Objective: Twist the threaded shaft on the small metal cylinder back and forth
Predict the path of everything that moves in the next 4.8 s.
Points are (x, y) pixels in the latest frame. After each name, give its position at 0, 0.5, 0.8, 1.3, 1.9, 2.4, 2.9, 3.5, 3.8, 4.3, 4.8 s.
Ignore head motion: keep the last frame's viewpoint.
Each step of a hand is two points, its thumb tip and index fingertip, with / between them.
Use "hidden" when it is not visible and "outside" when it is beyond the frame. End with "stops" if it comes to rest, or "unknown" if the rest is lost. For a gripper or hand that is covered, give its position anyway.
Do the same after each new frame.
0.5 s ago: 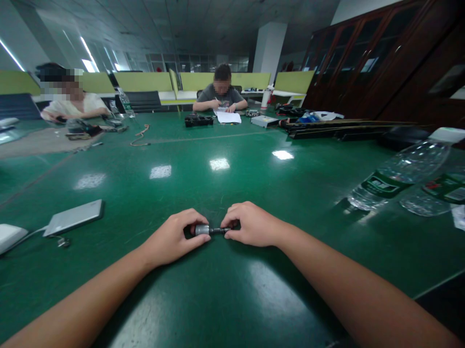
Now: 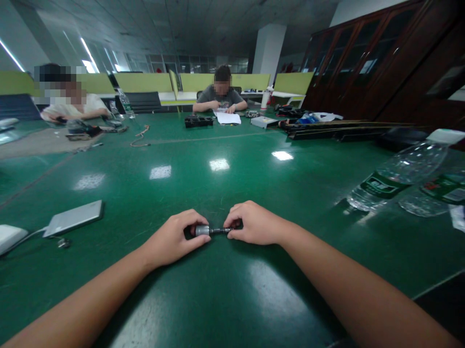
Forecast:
right hand: (230, 236)/(224, 233) (234, 235)/(227, 232) (236, 233)/(230, 229) (225, 235)/(220, 230) (217, 238)/(212, 233) (218, 236)/(212, 233) (220, 235)/(214, 233) (221, 237)/(216, 233) (223, 236)/(217, 233) stops

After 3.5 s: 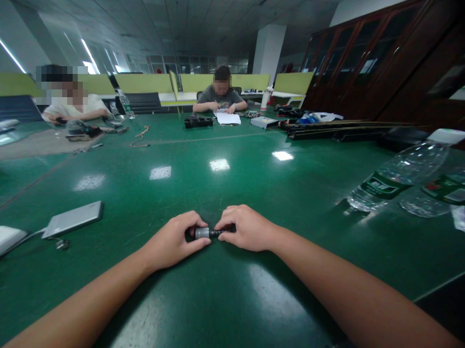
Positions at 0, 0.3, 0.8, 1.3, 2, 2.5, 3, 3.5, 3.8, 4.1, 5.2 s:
right hand: (220, 238)/(215, 234) (222, 238)/(216, 234) (223, 237)/(218, 234) (225, 237)/(219, 233) (227, 236)/(222, 233) (229, 235)/(223, 232) (234, 233)/(227, 231) (234, 232)/(227, 230) (220, 237)/(215, 233) (217, 237)/(211, 234) (220, 239)/(216, 235)

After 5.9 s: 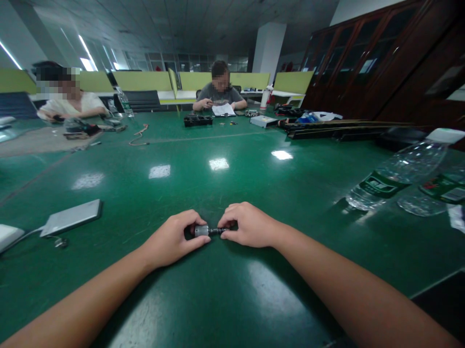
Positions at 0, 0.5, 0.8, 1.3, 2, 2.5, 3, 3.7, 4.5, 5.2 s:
right hand: (222, 236)/(219, 232) (224, 234)/(221, 231) (225, 233)/(221, 229) (228, 232)/(223, 229) (231, 229)/(226, 226) (212, 237)/(209, 233) (217, 236)/(210, 232) (219, 237)/(213, 234) (220, 235)/(214, 232) (223, 234)/(219, 231)

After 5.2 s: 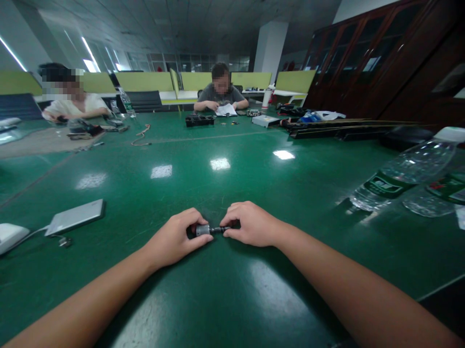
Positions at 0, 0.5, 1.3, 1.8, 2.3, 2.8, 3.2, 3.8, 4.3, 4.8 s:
small metal cylinder with black threaded shaft: (210, 229) (210, 229) (211, 228) (211, 228) (208, 229) (205, 228) (201, 222) (205, 219) (203, 219) (202, 217)
left hand: (211, 237)/(206, 231) (209, 236)/(205, 231) (209, 235)/(205, 229) (209, 236)/(205, 229) (208, 235)/(206, 230) (206, 235)/(205, 227) (201, 229)/(199, 223) (202, 227)/(201, 218) (202, 228)/(201, 218) (202, 223)/(199, 217)
right hand: (226, 234)/(221, 232) (227, 233)/(223, 230) (236, 228)/(231, 226) (232, 230)/(227, 227) (218, 233)/(214, 229) (213, 233)/(209, 228) (208, 226)/(204, 223) (214, 226)/(206, 220) (212, 224)/(206, 220) (209, 221)/(204, 216)

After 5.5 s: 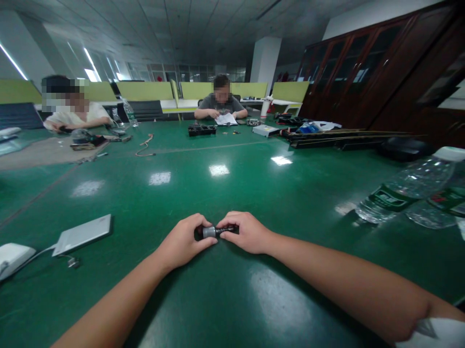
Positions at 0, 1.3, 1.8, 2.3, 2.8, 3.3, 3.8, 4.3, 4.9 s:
right hand: (222, 235)/(216, 231) (222, 239)/(217, 234) (224, 239)/(220, 234) (225, 236)/(222, 232) (226, 233)/(224, 231) (232, 227)/(228, 226) (225, 236)/(220, 228) (222, 240)/(218, 235) (223, 240)/(219, 236)

